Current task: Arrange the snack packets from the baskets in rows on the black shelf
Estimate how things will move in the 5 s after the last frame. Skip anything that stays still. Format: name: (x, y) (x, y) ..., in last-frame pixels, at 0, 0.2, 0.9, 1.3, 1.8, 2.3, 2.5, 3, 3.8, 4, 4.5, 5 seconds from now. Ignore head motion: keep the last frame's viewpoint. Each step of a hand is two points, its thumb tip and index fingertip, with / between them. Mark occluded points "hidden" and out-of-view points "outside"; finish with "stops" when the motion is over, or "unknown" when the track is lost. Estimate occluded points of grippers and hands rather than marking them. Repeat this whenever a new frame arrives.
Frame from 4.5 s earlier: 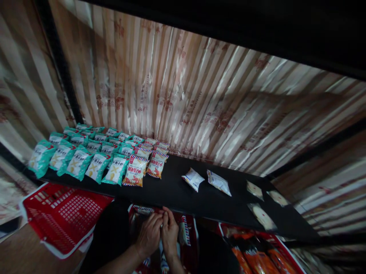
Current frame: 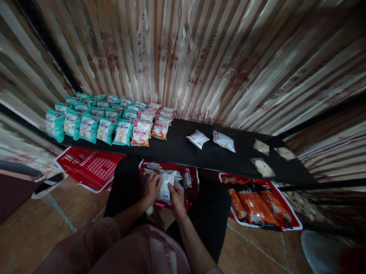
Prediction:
cream and red snack packet with striped edges: (166, 186) (167, 186) (167, 181) (163, 181) (161, 183) (162, 183) (163, 183) (163, 185) (167, 182) (168, 179) stops

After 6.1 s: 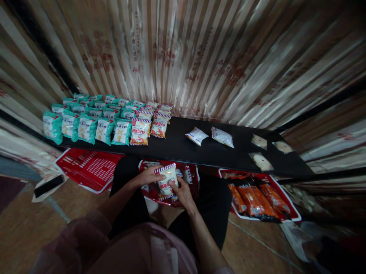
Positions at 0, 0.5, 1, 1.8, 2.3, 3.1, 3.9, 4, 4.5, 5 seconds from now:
cream and red snack packet with striped edges: (167, 178) (169, 177) (170, 173) (166, 166) (169, 158) (169, 140) (162, 133) stops
left hand: (166, 179)/(167, 172) (166, 176)/(166, 172) (167, 184)/(170, 175) (163, 170)/(164, 167) (159, 161)/(160, 158) (160, 152)/(162, 145) (155, 150)/(157, 140) stops
right hand: (169, 182)/(169, 177) (172, 177)/(171, 176) (174, 173)/(173, 174) (168, 172)/(168, 170) (168, 164)/(169, 162) (167, 144)/(169, 144) (160, 138)/(162, 138) (159, 138)/(162, 137) (159, 138)/(166, 132) (159, 140)/(165, 135)

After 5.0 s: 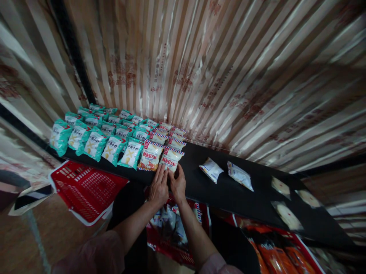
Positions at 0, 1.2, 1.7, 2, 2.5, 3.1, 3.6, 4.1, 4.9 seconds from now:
cream and red snack packet with striped edges: hidden (160, 199) (158, 197) (159, 199) (162, 205) (165, 212) (173, 221) (173, 221) (177, 224)
right hand: (171, 170)/(177, 164) (167, 204)/(165, 199) (163, 199)/(159, 201) (163, 205)/(158, 207) (162, 215)/(157, 215) (179, 217)/(172, 225) (180, 217)/(180, 222) (180, 218)/(180, 223) (180, 220)/(180, 224)

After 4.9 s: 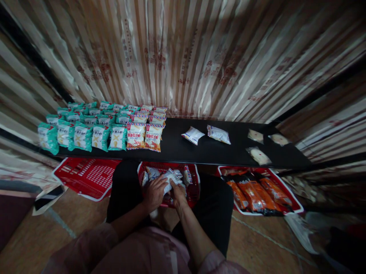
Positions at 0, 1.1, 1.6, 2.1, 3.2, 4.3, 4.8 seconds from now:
cream and red snack packet with striped edges: (168, 181) (168, 182) (165, 185) (164, 185) (168, 180) (172, 173) (171, 166)
left hand: (164, 189)/(171, 185) (163, 189)/(170, 186) (163, 186)/(170, 185) (165, 182)/(169, 180) (167, 173)/(163, 167) (171, 181)/(170, 175) (170, 174)/(168, 171)
right hand: (170, 178)/(172, 182) (172, 180)/(180, 177) (170, 184)/(168, 179) (166, 190)/(166, 181) (172, 183)/(169, 179) (176, 176)/(172, 175) (176, 170)/(171, 170)

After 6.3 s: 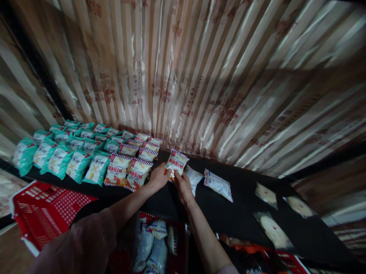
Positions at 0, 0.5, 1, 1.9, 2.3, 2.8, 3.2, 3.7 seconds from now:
cream and red snack packet with striped edges: (176, 164) (178, 160) (173, 154) (168, 151) stops
white snack packet with striped edges: (193, 178) (193, 178) (193, 178) (193, 178) (193, 178) (197, 184) (177, 190) (173, 203)
left hand: (169, 170)/(168, 165) (172, 166)/(171, 164) (166, 163)/(164, 157) (165, 165)/(165, 158) (166, 166)/(166, 160) (174, 180)/(175, 174) (172, 200)/(175, 190) (178, 228)/(180, 205)
right hand: (176, 170)/(175, 170) (177, 166)/(177, 167) (173, 158)/(177, 156) (170, 154)/(171, 153) (176, 159)/(179, 153) (187, 176)/(185, 171) (183, 187)/(181, 180) (183, 198)/(184, 196)

